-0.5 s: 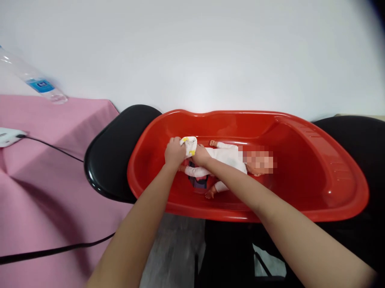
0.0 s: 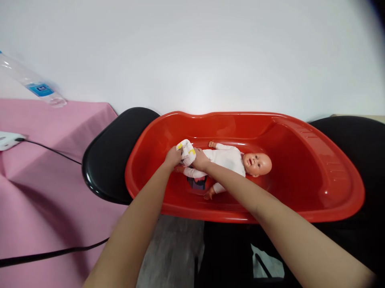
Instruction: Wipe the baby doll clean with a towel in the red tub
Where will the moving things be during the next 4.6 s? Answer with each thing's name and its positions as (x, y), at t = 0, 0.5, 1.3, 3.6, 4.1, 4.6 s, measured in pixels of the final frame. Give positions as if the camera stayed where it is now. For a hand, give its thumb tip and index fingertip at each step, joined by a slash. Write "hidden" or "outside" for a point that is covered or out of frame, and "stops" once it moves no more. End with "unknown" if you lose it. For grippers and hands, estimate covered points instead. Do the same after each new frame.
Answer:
white towel with yellow print: (186, 151) (191, 148) (191, 152) (198, 144) (211, 146) (210, 147)
baby doll with white body: (226, 161) (226, 162) (226, 161) (223, 169) (226, 172) (225, 173)
left hand: (184, 146)/(186, 150) (197, 149)/(192, 150) (192, 153)/(184, 152) (194, 139)/(196, 142) (215, 144)/(214, 142) (213, 145)/(212, 144)
right hand: (188, 159)/(185, 154) (188, 157)/(183, 151) (186, 162)/(184, 156) (213, 148)/(213, 145) (216, 149)/(214, 148) (216, 151)/(215, 151)

